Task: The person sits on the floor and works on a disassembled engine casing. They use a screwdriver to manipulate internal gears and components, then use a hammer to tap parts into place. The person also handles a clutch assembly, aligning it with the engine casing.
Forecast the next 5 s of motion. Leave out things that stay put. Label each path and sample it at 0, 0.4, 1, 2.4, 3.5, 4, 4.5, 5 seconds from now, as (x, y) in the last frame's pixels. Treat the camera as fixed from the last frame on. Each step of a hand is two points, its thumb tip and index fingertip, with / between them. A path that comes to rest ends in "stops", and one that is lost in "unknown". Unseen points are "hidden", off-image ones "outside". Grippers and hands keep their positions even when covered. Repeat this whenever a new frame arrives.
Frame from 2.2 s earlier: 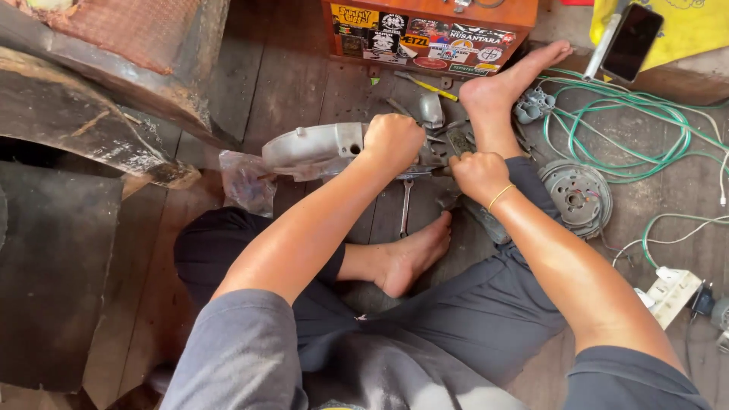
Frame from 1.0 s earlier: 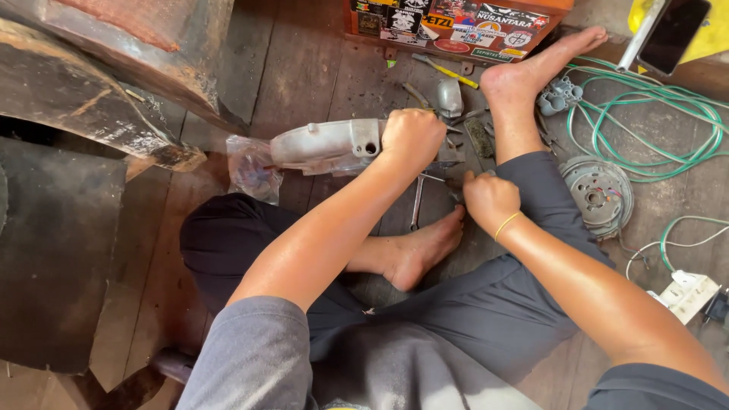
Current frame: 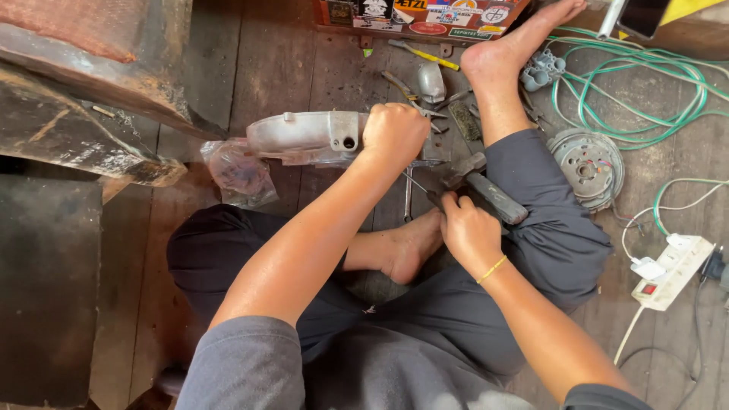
silver engine casing: (333, 137) (331, 134) (323, 140) (330, 173) (354, 184) (357, 172) (350, 170) (344, 158)
flathead screwdriver with dark handle: (431, 196) (417, 169) (419, 141) (433, 144) (430, 189) (426, 200) (426, 177) (413, 204)
left hand: (397, 119)/(403, 135) (402, 120)/(406, 133) (397, 124)/(391, 130) (378, 134)/(371, 150) (363, 170)/(338, 120) (349, 153)/(323, 121) (352, 152)/(325, 125) (346, 164)/(326, 119)
right hand: (443, 215)/(447, 199) (434, 162)/(434, 162) (534, 31)/(598, 22) (437, 157)/(452, 158) (431, 196)/(448, 182) (431, 207)/(452, 204) (427, 193)/(435, 188) (428, 181)/(436, 170)

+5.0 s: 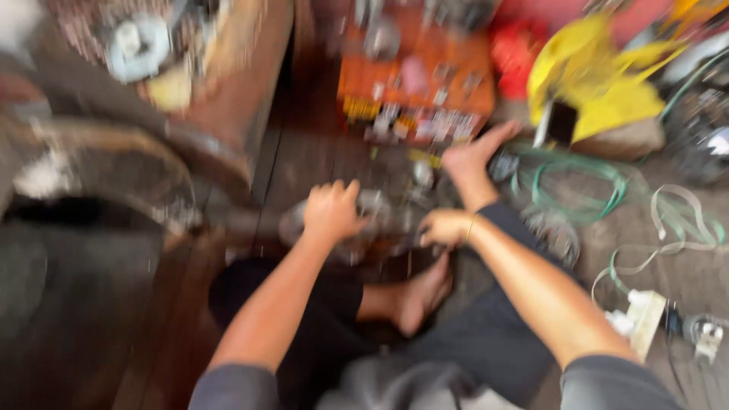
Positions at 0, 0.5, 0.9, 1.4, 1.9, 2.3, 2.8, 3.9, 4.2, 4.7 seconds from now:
silver engine casing: (364, 219) (358, 226) (358, 227) (349, 231) (351, 234) (350, 228) (351, 230) (357, 226) (358, 212) (354, 209)
flathead screwdriver with dark handle: (417, 259) (411, 282) (406, 241) (409, 268) (406, 253) (410, 271) (405, 238) (424, 282) (453, 252) (453, 271)
left hand: (365, 223)/(353, 190) (369, 215)/(351, 198) (372, 218)/(355, 197) (372, 216)/(352, 202) (371, 222)/(351, 204) (371, 219)/(352, 203) (372, 219)/(353, 202) (367, 212)/(348, 197) (364, 191)/(341, 178) (362, 188)/(340, 176)
right hand: (427, 241)/(432, 235) (418, 298)/(419, 286) (410, 246)/(423, 245) (411, 275)/(418, 273) (415, 262)/(422, 257) (413, 282)/(414, 271) (413, 253)/(420, 245) (434, 290)/(429, 280) (466, 269)/(470, 259) (387, 259)/(406, 265)

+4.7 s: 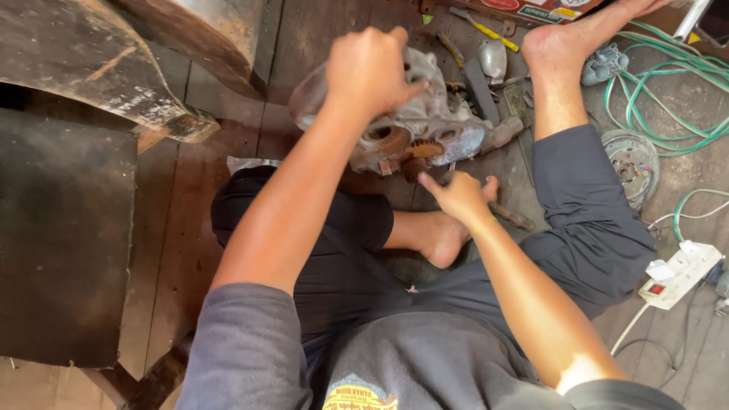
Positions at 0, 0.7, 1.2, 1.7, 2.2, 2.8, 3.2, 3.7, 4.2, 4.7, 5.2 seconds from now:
silver engine casing: (399, 112) (397, 122) (401, 121) (400, 117) (393, 100) (393, 105) (395, 105) (398, 115) (382, 108) (383, 87) (391, 96)
flathead screwdriver with dark handle: (497, 208) (497, 208) (497, 208) (497, 208) (497, 208) (497, 208) (497, 208) (497, 208) (497, 208) (488, 203) (474, 188)
left hand: (416, 81)/(387, 55) (422, 98)/(395, 71) (427, 105)/(406, 73) (423, 98)/(399, 72) (408, 71)/(378, 46) (410, 73)/(381, 42) (411, 75)/(383, 51) (401, 64)/(377, 35) (364, 62)/(346, 45) (410, 167)/(415, 124) (414, 162)/(419, 132)
right hand: (424, 180)/(442, 188) (408, 168)/(402, 182) (397, 179)/(405, 174) (405, 177)/(411, 186) (441, 148)/(445, 144) (409, 166)/(428, 185) (414, 158)/(409, 172) (428, 169)/(430, 197) (414, 179)/(427, 145) (491, 229)/(499, 208) (489, 213)/(483, 197)

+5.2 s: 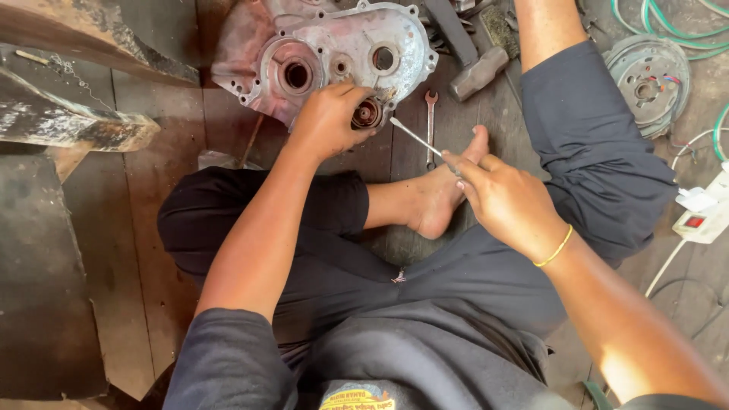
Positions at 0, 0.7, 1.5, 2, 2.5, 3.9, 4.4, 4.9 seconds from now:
silver engine casing: (325, 57) (312, 68) (325, 55) (322, 61) (332, 73) (331, 68) (335, 69) (325, 77)
flathead screwdriver with dark handle: (442, 156) (425, 157) (409, 159) (406, 161) (425, 159) (431, 117) (442, 118) (397, 121)
left hand: (371, 132)/(370, 95) (359, 132)/(364, 99) (364, 133)/(362, 97) (362, 137)/(361, 104) (368, 153)/(367, 118) (362, 155)/(369, 120) (361, 158)/(369, 121) (375, 157)/(371, 122)
right hand: (462, 184)/(455, 164) (399, 147)/(404, 143) (427, 189)/(413, 161) (423, 183)/(414, 163) (439, 181)/(430, 171) (456, 120)/(451, 107) (473, 113)/(475, 114) (420, 99)/(428, 95)

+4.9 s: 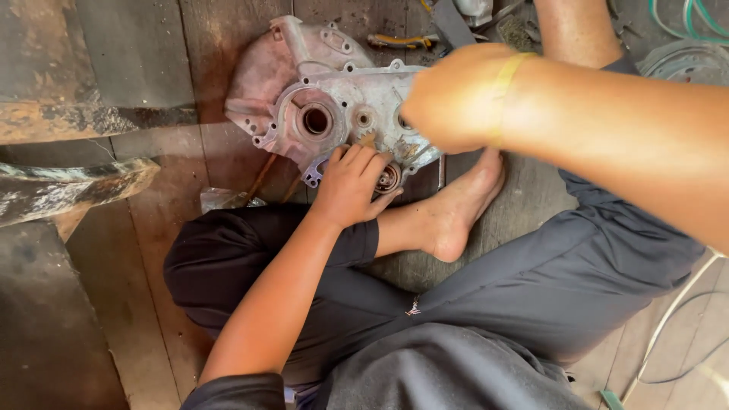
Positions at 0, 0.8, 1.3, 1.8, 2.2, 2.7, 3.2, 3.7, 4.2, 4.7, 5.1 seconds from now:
silver engine casing: (339, 105) (370, 99) (404, 95) (410, 98) (402, 94) (401, 98) (400, 95) (399, 105) (393, 87) (391, 94) (390, 87)
flathead screwdriver with dark handle: (419, 154) (433, 182) (460, 183) (462, 195) (459, 192) (463, 198) (461, 198) (457, 212) (495, 215) (552, 125) (541, 129)
left hand: (397, 187)/(391, 152) (407, 203)/(392, 166) (389, 94)/(372, 29) (371, 76)/(362, 31) (394, 102)/(364, 33) (390, 117)/(366, 32) (389, 114)/(362, 32) (385, 113)/(360, 43) (372, 113)/(347, 49) (347, 128)/(319, 70) (350, 140)/(313, 120)
right hand: (445, 132)/(455, 126) (459, 177)/(480, 175) (499, 197)/(485, 187) (509, 222)/(466, 187) (488, 216)/(457, 190) (481, 224)/(466, 187) (478, 217)/(466, 177) (477, 223)/(461, 189) (506, 234)/(506, 204) (543, 162)/(565, 132) (473, 133)/(500, 105)

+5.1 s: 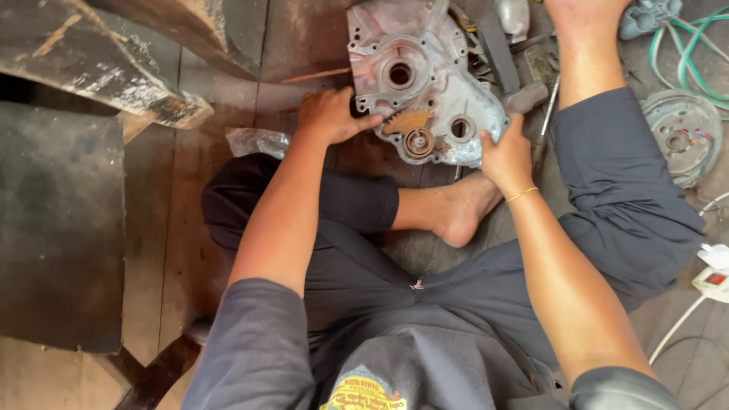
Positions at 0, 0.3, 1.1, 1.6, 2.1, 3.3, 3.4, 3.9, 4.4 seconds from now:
silver engine casing: (421, 85) (423, 90) (407, 83) (395, 77) (410, 65) (401, 73) (398, 71) (380, 73) (379, 78)
small sledge hammer: (508, 74) (508, 74) (508, 74) (508, 74) (508, 74) (508, 74) (508, 74) (534, 105) (467, 214)
left hand: (380, 120)/(350, 104) (375, 102)/(338, 93) (356, 109)/(328, 86) (351, 104)/(321, 82) (356, 62)/(322, 66) (359, 92)/(333, 47) (353, 100)/(332, 32) (347, 90)/(336, 27) (357, 73)/(332, 20)
right hand: (482, 137)/(507, 118) (496, 143)/(504, 119) (477, 139)/(487, 115) (461, 129)/(471, 102) (505, 106)/(497, 90) (538, 45)/(527, 40) (544, 47)/(533, 31) (547, 99)/(541, 85) (450, 229)/(453, 192)

